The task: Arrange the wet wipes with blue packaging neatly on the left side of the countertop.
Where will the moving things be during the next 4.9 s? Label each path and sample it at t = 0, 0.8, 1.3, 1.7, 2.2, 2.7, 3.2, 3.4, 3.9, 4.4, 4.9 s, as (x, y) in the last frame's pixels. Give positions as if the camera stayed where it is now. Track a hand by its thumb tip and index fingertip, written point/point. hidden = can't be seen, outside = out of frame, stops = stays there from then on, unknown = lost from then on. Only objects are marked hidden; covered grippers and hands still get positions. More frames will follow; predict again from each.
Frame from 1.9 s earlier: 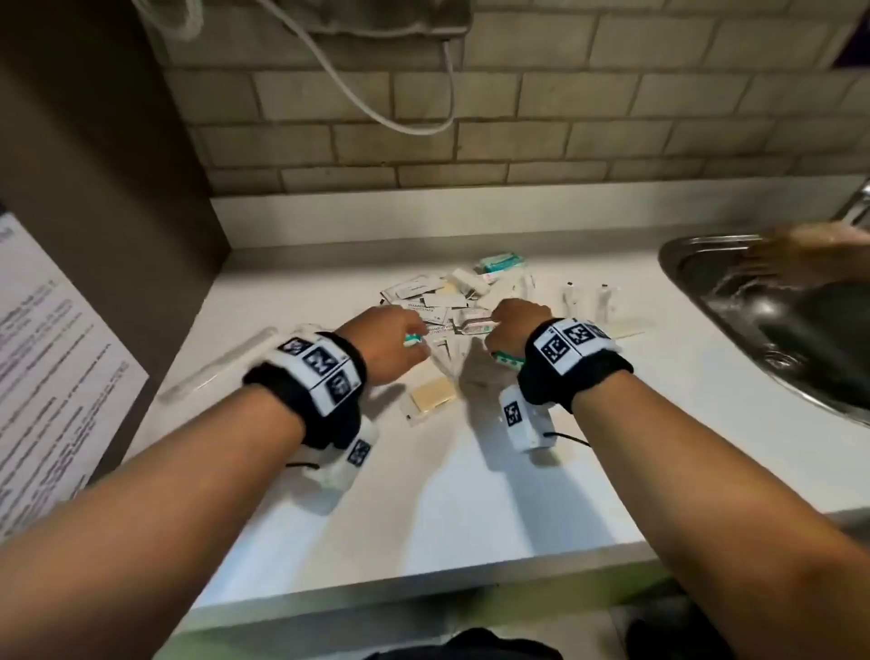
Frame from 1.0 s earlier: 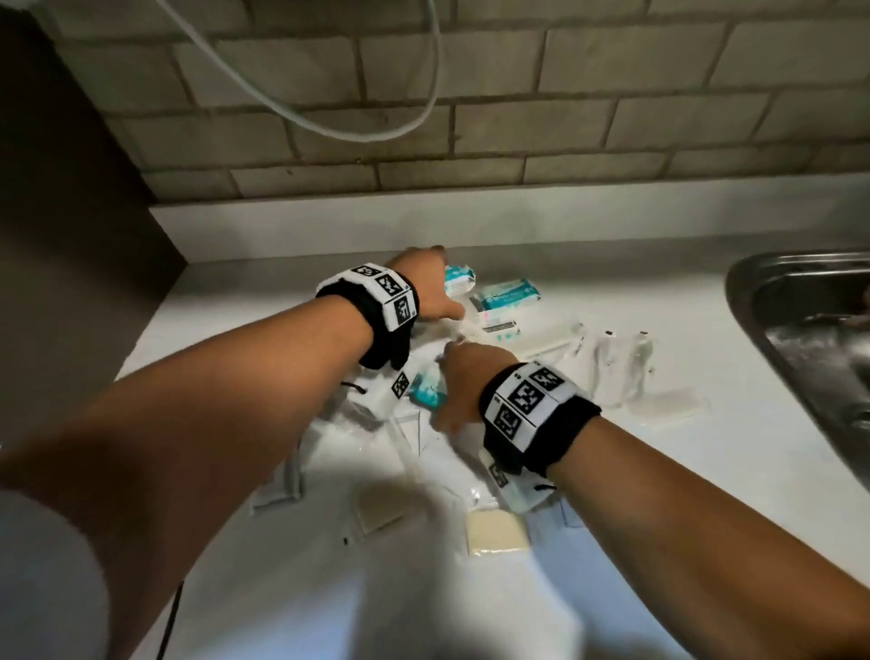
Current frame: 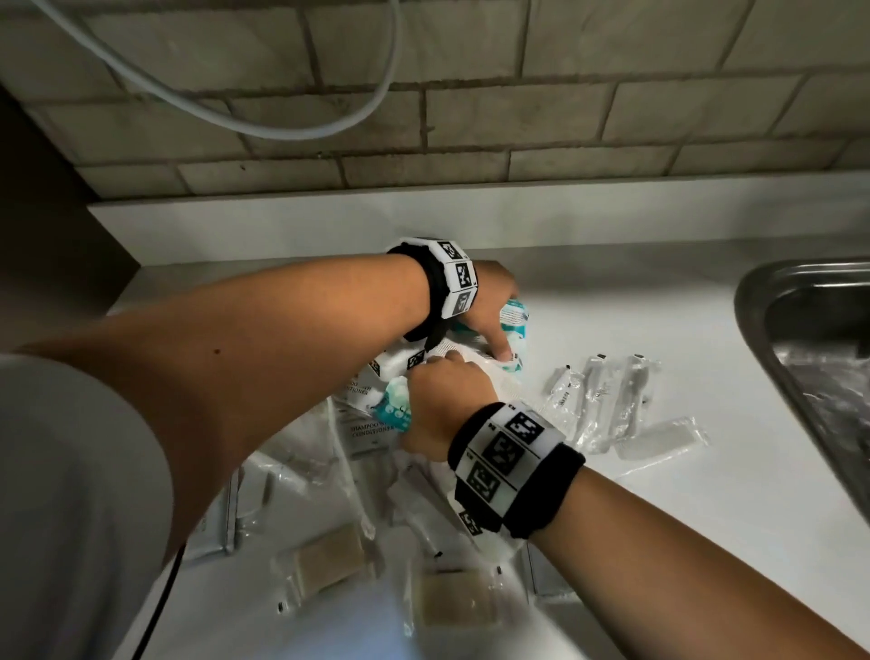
teal wet wipe pack: (513, 331) (475, 321) (191, 319) outside outside outside (46, 464) (78, 475) (125, 490) (67, 480) (76, 493)
teal wet wipe pack: (513, 313) (475, 300) (163, 256) outside outside outside (14, 388) (46, 385) (109, 422) (88, 448) (147, 433)
teal wet wipe pack: hidden hidden (360, 457) (193, 419) (146, 365) (109, 381) stops
teal wet wipe pack: (394, 406) (406, 397) (285, 402) (140, 371) (108, 345) stops
small white packet: (213, 517) (213, 517) (213, 517) (213, 517) (213, 517) (241, 523) (268, 530) (310, 537) (335, 534) stops
long item in clear wrapper: (68, 461) (68, 461) (68, 461) (68, 461) (68, 461) (126, 490) (185, 520) (240, 545) (239, 563) stops
left hand: (516, 361)/(494, 322) (477, 339)/(458, 302) (218, 328)/(173, 273) (7, 417)/outside (6, 384)/outside outside (59, 436)/(23, 381) (99, 449)/(53, 402) (135, 465)/(114, 400) (61, 524)/(39, 461) (68, 529)/(83, 473)
right hand: (402, 427)/(410, 382) (400, 445)/(440, 413) (278, 455)/(303, 409) (147, 423)/(173, 375) (119, 388)/(132, 328) (58, 514)/(32, 455) (218, 491)/(195, 479) (242, 493)/(245, 491) (129, 474)/(127, 392) (129, 453)/(170, 432) (139, 397)/(165, 441)

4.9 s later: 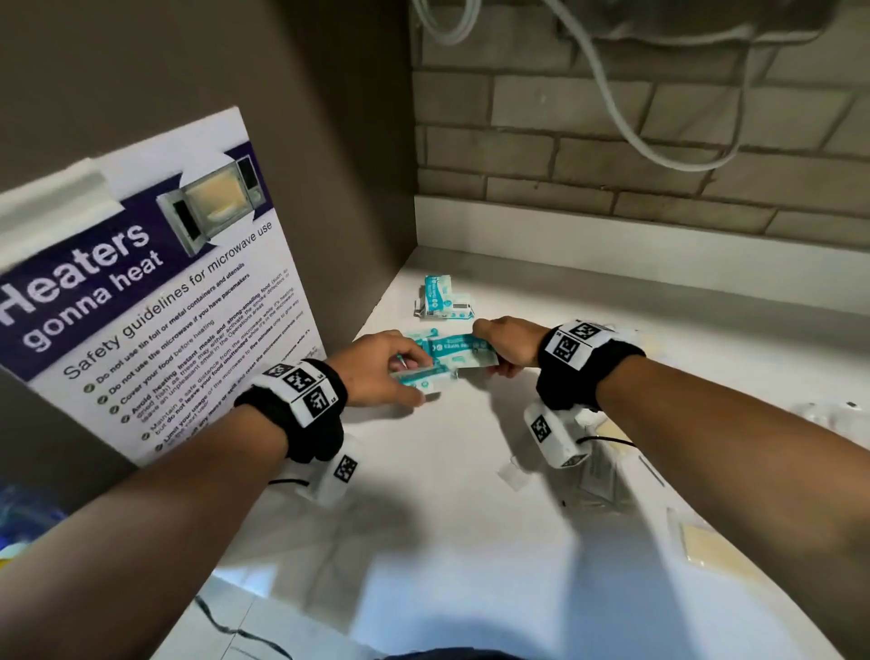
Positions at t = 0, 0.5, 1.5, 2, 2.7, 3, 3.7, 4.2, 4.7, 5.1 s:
teal wet wipe pack: (424, 378) (406, 423) stops
teal wet wipe pack: (468, 354) (453, 353) (426, 386) stops
teal wet wipe pack: (442, 344) (413, 344) (422, 337) stops
teal wet wipe pack: (451, 313) (451, 313) (450, 307) (449, 304) (434, 286) (425, 282) (456, 321) (436, 321) (429, 315) (429, 314)
teal wet wipe pack: (436, 293) (436, 293) (435, 285) (477, 282) (473, 277) (473, 281) (453, 296) (430, 299) (420, 298) (418, 296)
left hand: (423, 399)/(430, 367) (385, 375)/(394, 367) (400, 312)/(411, 309) (432, 322)/(437, 296) (424, 246)/(413, 289) (436, 274)/(423, 272) (442, 325)/(443, 315) (415, 326)/(428, 304) (430, 341)/(428, 311) (429, 340)/(428, 313)
right hand: (472, 327)/(479, 363) (445, 323)/(467, 334) (423, 303)/(452, 278) (480, 293)/(502, 285) (481, 293)/(501, 281) (483, 295)/(502, 281) (472, 305)/(466, 290) (437, 310)/(430, 301) (429, 306)/(424, 298) (428, 309)/(425, 302)

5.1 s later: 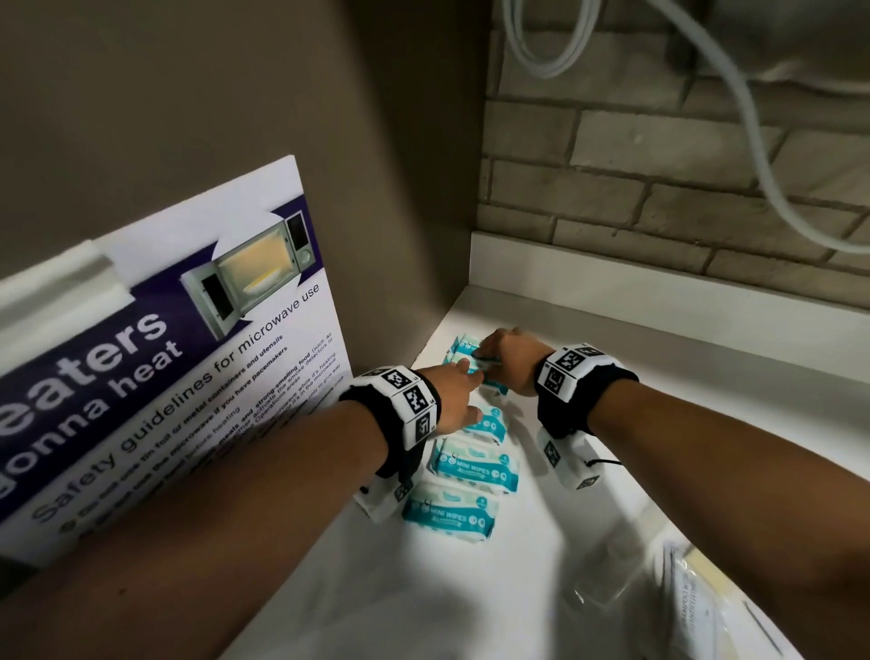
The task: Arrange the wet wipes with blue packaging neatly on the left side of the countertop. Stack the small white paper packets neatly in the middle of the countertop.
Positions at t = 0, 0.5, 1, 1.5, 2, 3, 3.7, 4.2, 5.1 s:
teal wet wipe pack: (450, 514) (450, 514) (450, 514) (450, 514) (450, 514) (444, 467) (458, 460) hidden hidden
teal wet wipe pack: (474, 467) (491, 474) (467, 442) (463, 432) (470, 426) (463, 422) (473, 420) (458, 411) (433, 396)
teal wet wipe pack: (484, 425) (494, 436) (445, 405) (450, 393) (453, 378) stops
teal wet wipe pack: (483, 377) (466, 364) stops
bunch of small white packets: hidden hidden hidden hidden hidden hidden (707, 439) (707, 439) (741, 429)
left hand: (481, 409)/(480, 373) (486, 471)/(490, 453) (453, 474)/(455, 429) (461, 465)/(453, 416) (472, 460)/(463, 411) (434, 475)/(445, 453) (458, 455)/(466, 440) (648, 417)/(651, 394) (697, 424)/(688, 404)
right hand: (480, 366)/(475, 355) (503, 427)/(470, 415) (477, 416)/(463, 402) (489, 413)/(471, 396) (485, 414)/(465, 398) (474, 420)/(450, 413) (505, 419)/(466, 410) (770, 504)/(753, 464) (789, 589)/(740, 541)

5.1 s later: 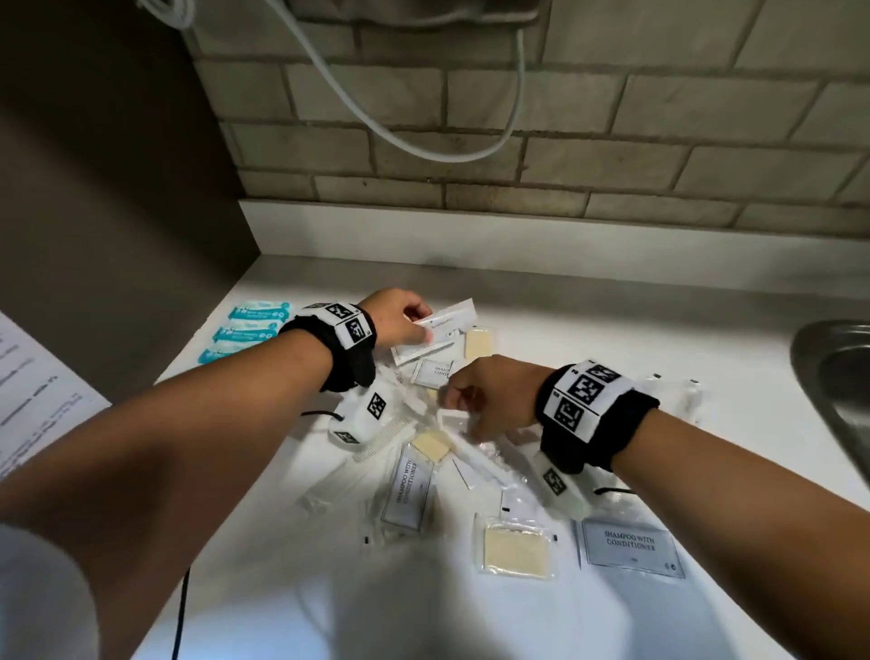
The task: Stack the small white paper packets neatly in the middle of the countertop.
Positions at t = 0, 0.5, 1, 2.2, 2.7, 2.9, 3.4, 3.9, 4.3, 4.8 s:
bunch of small white packets: (438, 327) (408, 385) (434, 381) (433, 355) (455, 431) (443, 441) (420, 516) (305, 459) (288, 443) (354, 463)
small white packet: (435, 373) (497, 404) (506, 386) (460, 359) (459, 407) (447, 409) (442, 453) hidden hidden hidden
small white packet: (408, 487) (408, 487) (408, 487) (408, 487) (408, 487) (408, 487) (408, 487) (408, 487) (394, 480) (385, 395)
left hand: (429, 334)/(428, 319) (432, 390)/(413, 375) (452, 362)/(434, 364) (425, 352)/(443, 336) (450, 407)/(462, 379) (439, 413)/(450, 382) (426, 468)/(439, 418) (305, 403)/(320, 376) (278, 390)/(291, 373) (322, 380)/(342, 387)
right hand: (475, 439)/(448, 416) (504, 401)/(496, 383) (517, 398)/(510, 372) (469, 369)/(470, 316) (481, 453)/(501, 398) (590, 531)/(584, 521) (572, 584)/(570, 568) (450, 591)/(446, 535) (398, 522)/(380, 489) (373, 450)/(379, 420)

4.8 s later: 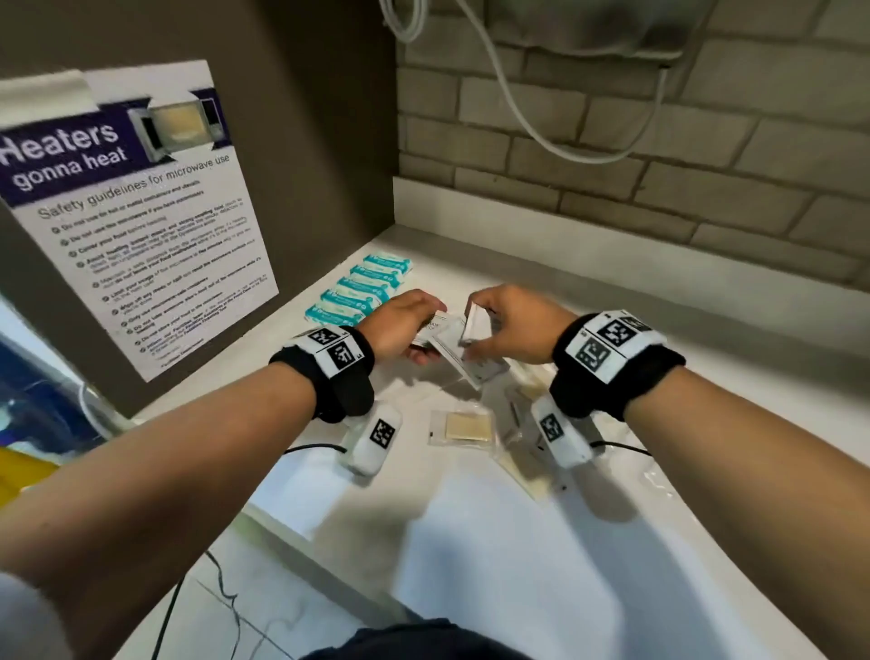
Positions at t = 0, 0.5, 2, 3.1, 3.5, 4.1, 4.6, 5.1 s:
bunch of small white packets: (453, 343) (438, 344) (401, 421) (441, 295) (457, 282) stops
small white packet: (477, 325) (436, 320) hidden hidden hidden hidden hidden hidden
left hand: (435, 298)/(446, 311) (439, 288)/(453, 316) (370, 427)/(382, 404) (418, 287)/(408, 271) (444, 269)/(430, 277) (446, 277)/(429, 283) (449, 264)/(429, 269) (540, 355)/(545, 340)
right hand: (461, 354)/(470, 337) (436, 355)/(441, 296) (404, 443)/(407, 411) (460, 308)/(463, 301) (472, 290)/(477, 293) (465, 291)/(474, 296) (485, 277)/(509, 284) (558, 349)/(552, 329)

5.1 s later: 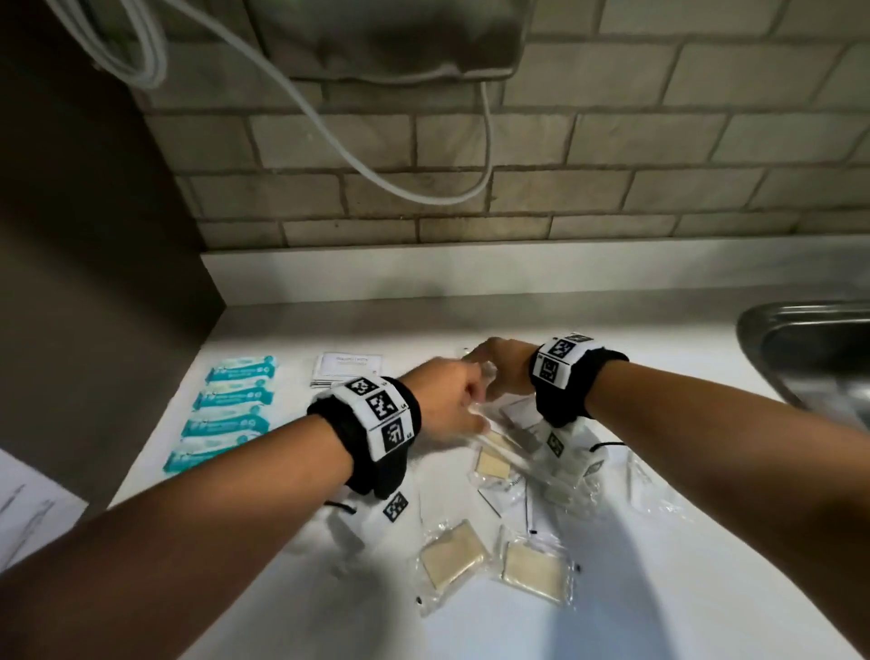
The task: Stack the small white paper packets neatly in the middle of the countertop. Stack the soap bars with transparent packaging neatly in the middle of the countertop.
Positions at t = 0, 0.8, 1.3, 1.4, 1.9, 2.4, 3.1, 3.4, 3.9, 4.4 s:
soap bar in clear wrapper: (451, 555) (451, 555) (451, 555) (451, 555) (451, 555) (456, 535) (463, 505) (465, 545) (457, 556) (440, 583)
soap bar in clear wrapper: (534, 570) (534, 570) (534, 570) (534, 570) (534, 570) (534, 570) (514, 578) (514, 580) (490, 600) (469, 600)
soap bar in clear wrapper: (495, 457) (503, 444) (449, 390) (430, 379) (448, 527) (470, 533) (469, 485) (471, 523) (456, 535) (436, 567)
soap bar in clear wrapper: hidden (480, 364) (466, 343) (463, 354) (449, 405) (475, 439) (511, 581) (511, 582) (490, 607) (471, 608)
left hand: (488, 428)/(482, 405) (515, 450)/(475, 443) (454, 403)/(442, 376) (437, 392)/(429, 362) (461, 570)/(442, 504) (472, 577)/(461, 512) (507, 527)/(454, 445) (484, 525)/(453, 462) (457, 553)/(463, 518) (459, 616)/(446, 550)
right hand: (490, 399)/(470, 374) (495, 381)/(477, 360) (485, 356)/(479, 329) (470, 379)/(454, 355) (472, 436)/(463, 405) (491, 463)/(476, 420) (563, 619)/(525, 555) (573, 625)/(518, 563) (543, 646)/(498, 565) (457, 658)/(447, 549)

